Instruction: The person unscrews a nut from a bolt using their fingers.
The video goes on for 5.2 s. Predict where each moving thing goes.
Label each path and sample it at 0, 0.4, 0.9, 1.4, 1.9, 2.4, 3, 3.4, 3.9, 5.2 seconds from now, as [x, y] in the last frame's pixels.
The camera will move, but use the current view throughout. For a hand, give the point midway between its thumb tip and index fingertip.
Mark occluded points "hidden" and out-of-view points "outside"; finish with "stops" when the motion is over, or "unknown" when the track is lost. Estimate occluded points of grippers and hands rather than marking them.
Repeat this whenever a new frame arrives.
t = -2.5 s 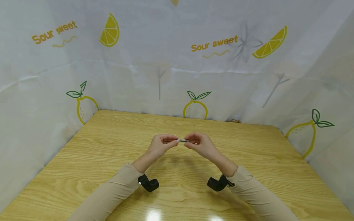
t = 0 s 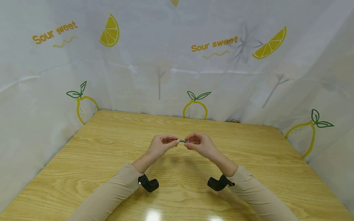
silver metal bolt: [182, 141] [182, 141] [182, 141] [182, 141] [182, 141] [182, 141] [182, 141] [181, 141] [182, 141] [177, 146]
small silver hex nut: [188, 141] [187, 141] [188, 141] [187, 141] [189, 141] [189, 141] [187, 141] [187, 141] [189, 142] [198, 148]
right hand: [189, 143] [189, 142] [189, 143] [189, 142] [189, 143] [189, 144] [189, 142] [189, 143] [190, 143] [201, 149]

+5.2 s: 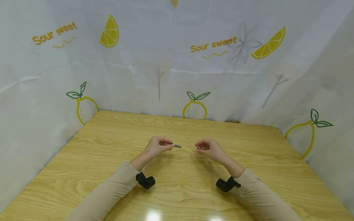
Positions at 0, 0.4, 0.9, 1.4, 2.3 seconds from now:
silver metal bolt: [176, 146] [174, 148] [173, 150] [172, 152] [171, 153]
small silver hex nut: [198, 148] [200, 150] [200, 153] stops
left hand: [177, 146] [175, 148] [174, 150] [173, 151] [172, 153]
right hand: [201, 149] [203, 152] [203, 155] stops

